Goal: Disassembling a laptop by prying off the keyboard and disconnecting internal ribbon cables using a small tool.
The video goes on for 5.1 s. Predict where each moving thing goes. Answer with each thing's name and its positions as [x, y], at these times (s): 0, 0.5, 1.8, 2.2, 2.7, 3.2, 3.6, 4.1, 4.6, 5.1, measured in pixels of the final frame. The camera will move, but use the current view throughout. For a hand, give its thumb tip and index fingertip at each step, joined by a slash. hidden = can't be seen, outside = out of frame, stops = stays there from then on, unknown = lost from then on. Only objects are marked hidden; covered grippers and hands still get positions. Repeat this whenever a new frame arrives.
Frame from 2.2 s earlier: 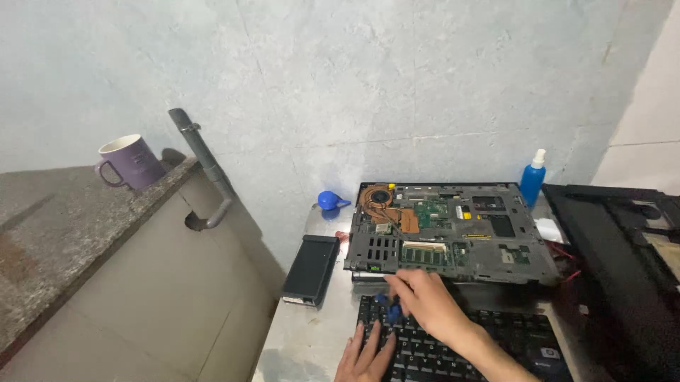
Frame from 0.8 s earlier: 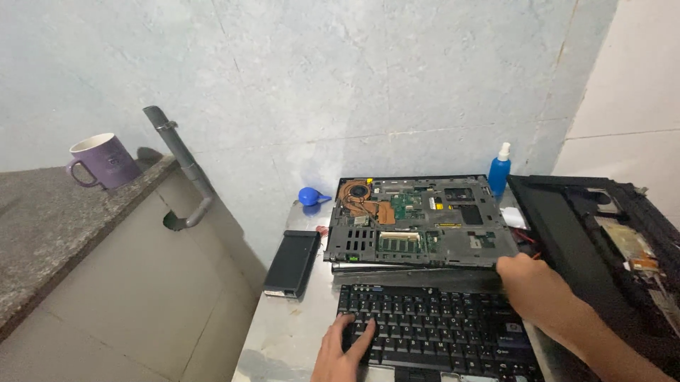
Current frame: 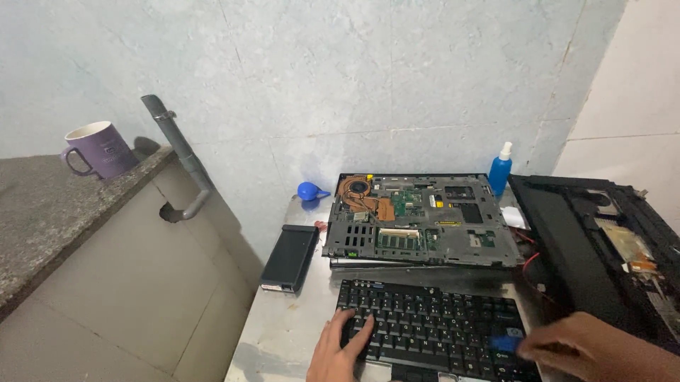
small blue-bristled brush: [520, 346] [525, 367] [501, 286] [531, 362] [500, 323] [478, 274] [511, 353] [488, 278] [469, 298] [464, 320]
black laptop keyboard with silver back: [431, 331] [430, 331] [434, 319] stops
right hand: [525, 358]/[525, 370] [515, 344]/[518, 363] [515, 301]/[498, 291] [545, 360]/[530, 365] [495, 296]/[496, 314] [486, 287]/[476, 280] [514, 344]/[512, 357] [487, 274]/[487, 281] [483, 331]/[465, 309] [462, 296]/[466, 314]

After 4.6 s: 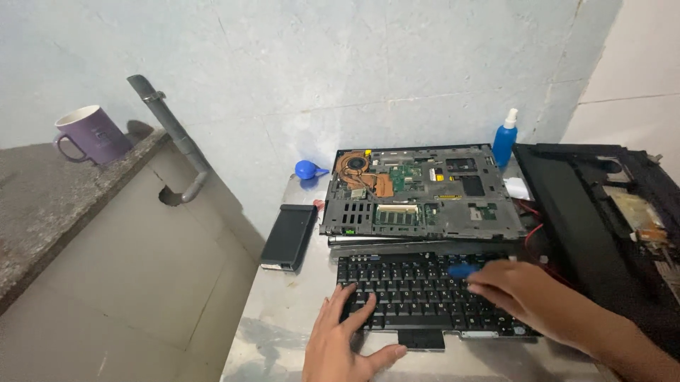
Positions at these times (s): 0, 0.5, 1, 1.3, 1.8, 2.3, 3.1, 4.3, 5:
small blue-bristled brush: [470, 273] [463, 295] [442, 250] [437, 294] [431, 263] [412, 265] [388, 250] [388, 253] [410, 335]
left hand: [404, 342]/[375, 296] [402, 341]/[379, 294] [390, 344]/[378, 293] [396, 342]/[379, 295] [392, 345]/[379, 295] [394, 343]/[379, 294] [396, 339]/[379, 294] [395, 336]/[375, 292] [398, 346]/[375, 291]
right hand: [484, 305]/[465, 284] [461, 271]/[465, 289] [460, 276]/[441, 259] [439, 306]/[435, 309] [440, 260]/[435, 259] [409, 297]/[401, 286] [395, 262]/[388, 252] [390, 259]/[383, 247] [417, 318]/[416, 331]

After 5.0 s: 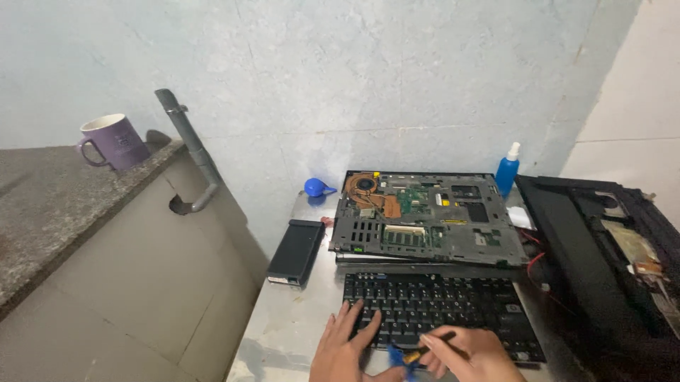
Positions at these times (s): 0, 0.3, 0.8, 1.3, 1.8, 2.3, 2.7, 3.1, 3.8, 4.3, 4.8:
small blue-bristled brush: [416, 353] [466, 347] [529, 348] [483, 335] [433, 322] [396, 343] [406, 275] [424, 297] [409, 274] [400, 333] [394, 284]
left hand: [406, 363]/[382, 308] [410, 363]/[382, 309] [411, 364]/[383, 309] [408, 362]/[383, 309] [404, 355]/[378, 298] [401, 346]/[413, 362] [390, 287]/[396, 280] [409, 308]/[407, 315] [398, 269]/[399, 270] [393, 343]/[387, 347] [389, 274]/[379, 279]
right hand: [424, 336]/[422, 349] [474, 335]/[474, 343] [528, 337]/[540, 347] [431, 338]/[441, 344] [448, 329]/[442, 312] [409, 364]/[418, 338] [424, 360]/[436, 321] [424, 364]/[436, 323] stops

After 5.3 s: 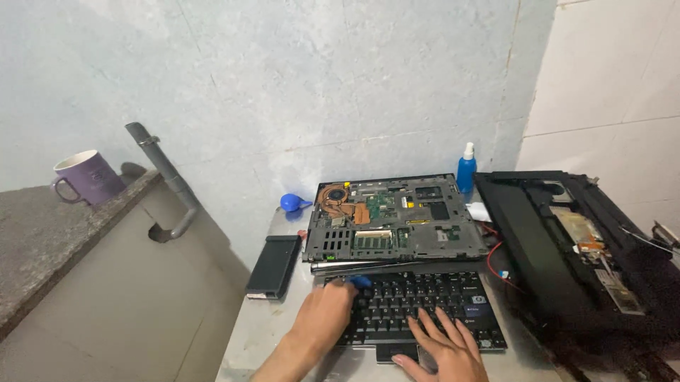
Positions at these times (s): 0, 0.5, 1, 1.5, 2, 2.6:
small blue-bristled brush: [354, 282] [346, 323] [352, 287] [338, 318] [338, 292] [317, 317]
left hand: [340, 301]/[347, 303] [341, 311]/[348, 317] [334, 305]/[341, 310] [341, 306]/[339, 319] [332, 303]/[324, 314] [311, 306]/[308, 315]

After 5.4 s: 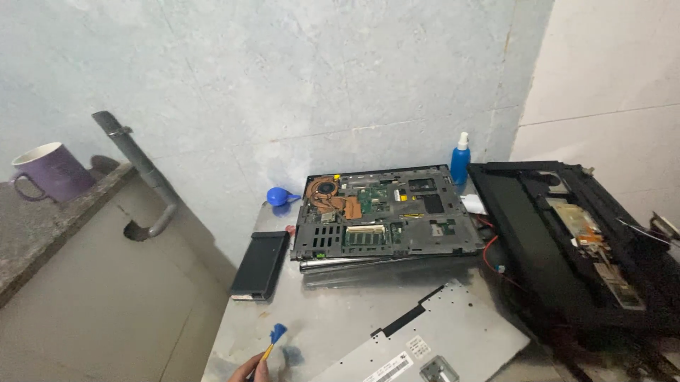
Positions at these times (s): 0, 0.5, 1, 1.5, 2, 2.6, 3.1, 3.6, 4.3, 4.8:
small blue-bristled brush: [268, 351] [279, 344] [279, 343] [287, 345] [315, 310] [327, 381] [343, 293] [339, 370] [361, 318] [361, 343]
black laptop keyboard with silver back: hidden hidden [407, 354] [411, 344] [416, 331] stops
left hand: [264, 361]/[265, 353] [276, 347]/[278, 344] [275, 353]/[279, 347] [281, 356]/[282, 344] [314, 319]/[316, 317] outside [337, 298]/[336, 320] [342, 369]/[332, 372] [366, 345]/[359, 346] [367, 335]/[359, 342]

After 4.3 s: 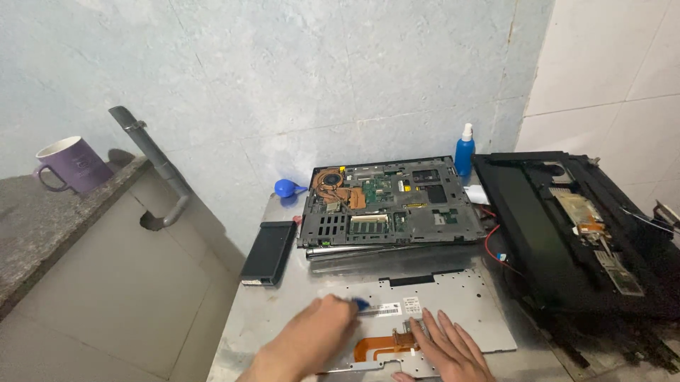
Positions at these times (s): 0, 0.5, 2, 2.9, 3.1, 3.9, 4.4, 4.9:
small blue-bristled brush: [356, 305] [355, 327] [387, 324] [449, 272] [469, 275] [402, 274] [443, 280] [488, 287]
left hand: [359, 329]/[354, 330] [361, 320]/[353, 327] [388, 323]/[374, 332] [463, 262]/[444, 270] [484, 253]/[477, 267] [399, 265]/[404, 274] [436, 299]/[435, 291] [488, 262]/[480, 273]
right hand: [394, 375]/[409, 318] [395, 376]/[412, 316] [396, 372]/[419, 313] [419, 346]/[420, 320] [416, 341]/[420, 320] [409, 357]/[422, 318] [407, 345]/[407, 335] [407, 345]/[408, 339]

